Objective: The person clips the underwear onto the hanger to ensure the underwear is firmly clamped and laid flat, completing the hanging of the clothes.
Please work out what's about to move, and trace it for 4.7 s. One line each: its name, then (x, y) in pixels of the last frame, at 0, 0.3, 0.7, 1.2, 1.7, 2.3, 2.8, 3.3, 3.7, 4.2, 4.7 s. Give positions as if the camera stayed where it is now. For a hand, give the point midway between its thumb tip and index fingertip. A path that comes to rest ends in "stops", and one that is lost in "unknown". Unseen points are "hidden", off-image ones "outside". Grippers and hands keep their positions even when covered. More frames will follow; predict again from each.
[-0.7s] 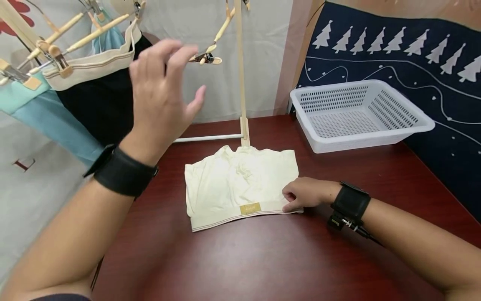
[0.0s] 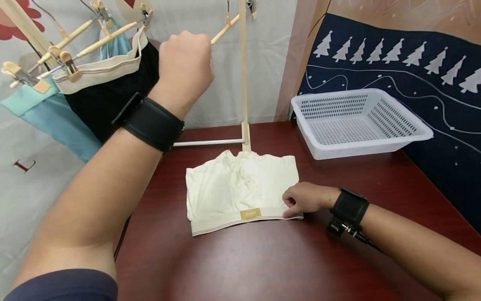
wooden clip hanger: (226, 28) (208, 18) (169, 28) (207, 145) (253, 193) (260, 217) (264, 228) (262, 230) (260, 233) stops
cream boxer underwear: (243, 190) (243, 190) (243, 190) (243, 190) (243, 190) (243, 190) (243, 190) (243, 190) (243, 190) (241, 178) (239, 178)
left hand: (205, 46) (185, 31) (137, 52) (173, 162) (217, 200) (228, 228) (232, 247) (233, 253) (270, 208) (298, 214) (297, 207)
right hand: (292, 214) (291, 213) (291, 213) (287, 197) (307, 180) (316, 205) (319, 218) (316, 223) (313, 227) (314, 227) (310, 231)

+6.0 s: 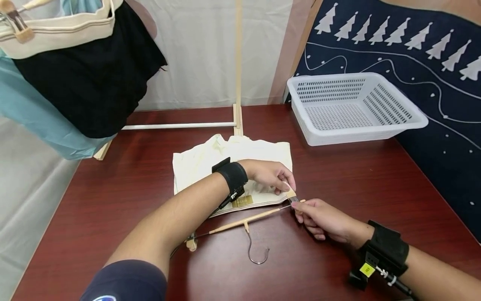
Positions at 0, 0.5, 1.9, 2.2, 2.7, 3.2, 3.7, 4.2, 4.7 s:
wooden clip hanger: (246, 221) (246, 222) (249, 217) (250, 215) (247, 211) (247, 210) (247, 209) (247, 211) (248, 215)
cream boxer underwear: (232, 166) (235, 180) (232, 171) (231, 172) (232, 171) (232, 170) (231, 170) (231, 171) (233, 176)
left hand: (293, 192) (256, 175) (183, 216) (183, 217) (182, 219) (183, 217) (184, 216) (184, 217) (190, 222)
right hand: (298, 216) (300, 205) (201, 235) (198, 234) (198, 222) (196, 220) (198, 220) (199, 220) (217, 171)

